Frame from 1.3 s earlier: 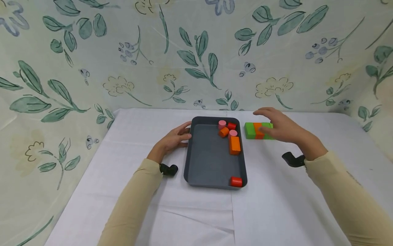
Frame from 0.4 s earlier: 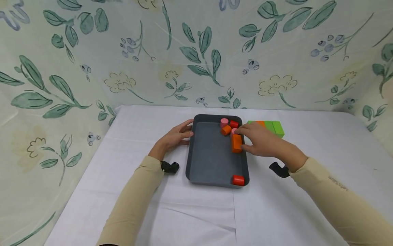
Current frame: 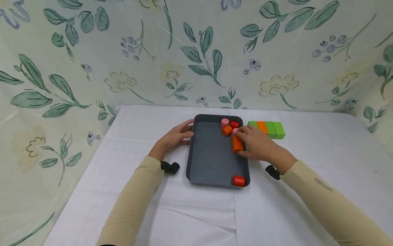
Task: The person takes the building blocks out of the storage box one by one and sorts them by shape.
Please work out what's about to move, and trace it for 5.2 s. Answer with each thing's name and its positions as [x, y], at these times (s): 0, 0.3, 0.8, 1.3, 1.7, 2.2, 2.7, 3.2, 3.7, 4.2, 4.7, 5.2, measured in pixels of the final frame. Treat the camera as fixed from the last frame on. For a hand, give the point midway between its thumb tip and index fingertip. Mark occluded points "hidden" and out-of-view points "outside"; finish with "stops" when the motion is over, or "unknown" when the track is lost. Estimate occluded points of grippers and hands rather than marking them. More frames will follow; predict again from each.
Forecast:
orange rectangular block: [237, 143] [236, 144] [236, 144] [236, 142] [241, 136] [277, 122] [289, 125] [303, 129] [294, 131] [291, 131] [289, 130] [288, 130]
right hand: [240, 143] [240, 143] [240, 144] [237, 142] [243, 137] [279, 123] [291, 126] [306, 129] [297, 130] [294, 130] [290, 130] [289, 130]

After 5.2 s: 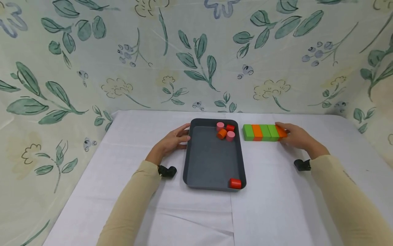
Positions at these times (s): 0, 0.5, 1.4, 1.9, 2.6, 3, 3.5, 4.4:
red cylinder block: [235, 183] [235, 183] [235, 183] [235, 183] [233, 181] [234, 180] [231, 169] [252, 149]
right hand: [283, 131] [282, 130] [266, 124] [244, 145] [233, 183] [237, 182] [230, 173] [253, 152]

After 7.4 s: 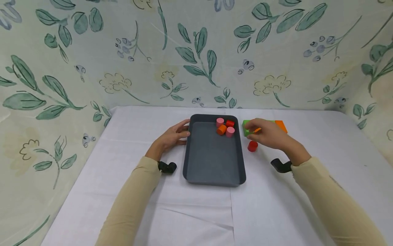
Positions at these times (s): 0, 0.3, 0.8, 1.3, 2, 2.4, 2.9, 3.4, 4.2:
pink cylinder block: [230, 131] [230, 131] [230, 132] [230, 132] [233, 123] [243, 120] [267, 130] [280, 142] [268, 145]
right hand: [250, 134] [242, 130] [231, 128] [232, 132] [234, 122] [245, 121] [267, 132] [281, 143] [269, 145]

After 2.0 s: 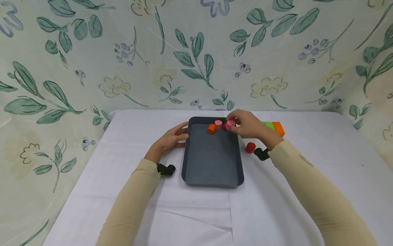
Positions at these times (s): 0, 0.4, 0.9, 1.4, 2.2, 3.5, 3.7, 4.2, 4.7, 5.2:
pink cylinder block: [230, 125] [240, 122] [264, 131] [277, 143] [265, 146] [260, 148] stops
orange cylinder block: [211, 128] [211, 128] [211, 128] [211, 128] [211, 128] [211, 128] [211, 128] [211, 128] [211, 128] [194, 129]
right hand: [231, 124] [242, 123] [264, 133] [278, 144] [266, 146] [262, 148] [265, 144] [246, 128] [213, 126] [200, 126]

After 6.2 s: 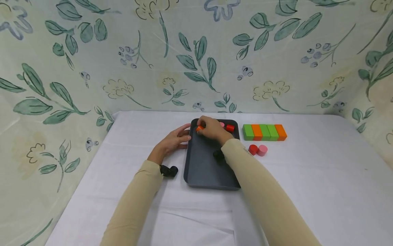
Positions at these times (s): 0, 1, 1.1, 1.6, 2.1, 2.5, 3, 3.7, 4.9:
orange cylinder block: [200, 128] [213, 122] [218, 123] [260, 130] [277, 143] [275, 148] stops
right hand: [201, 129] [214, 124] [220, 124] [261, 130] [278, 142] [277, 147] [274, 149] [273, 150] [273, 141]

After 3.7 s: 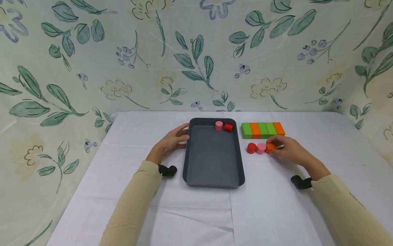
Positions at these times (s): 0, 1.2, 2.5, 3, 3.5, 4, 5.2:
pink cylinder block: [219, 126] [219, 126] [219, 126] [218, 126] [217, 128] [216, 126] [262, 124]
right hand: [271, 148] [271, 139] [226, 121] [221, 125] [221, 127] [218, 124] [262, 124]

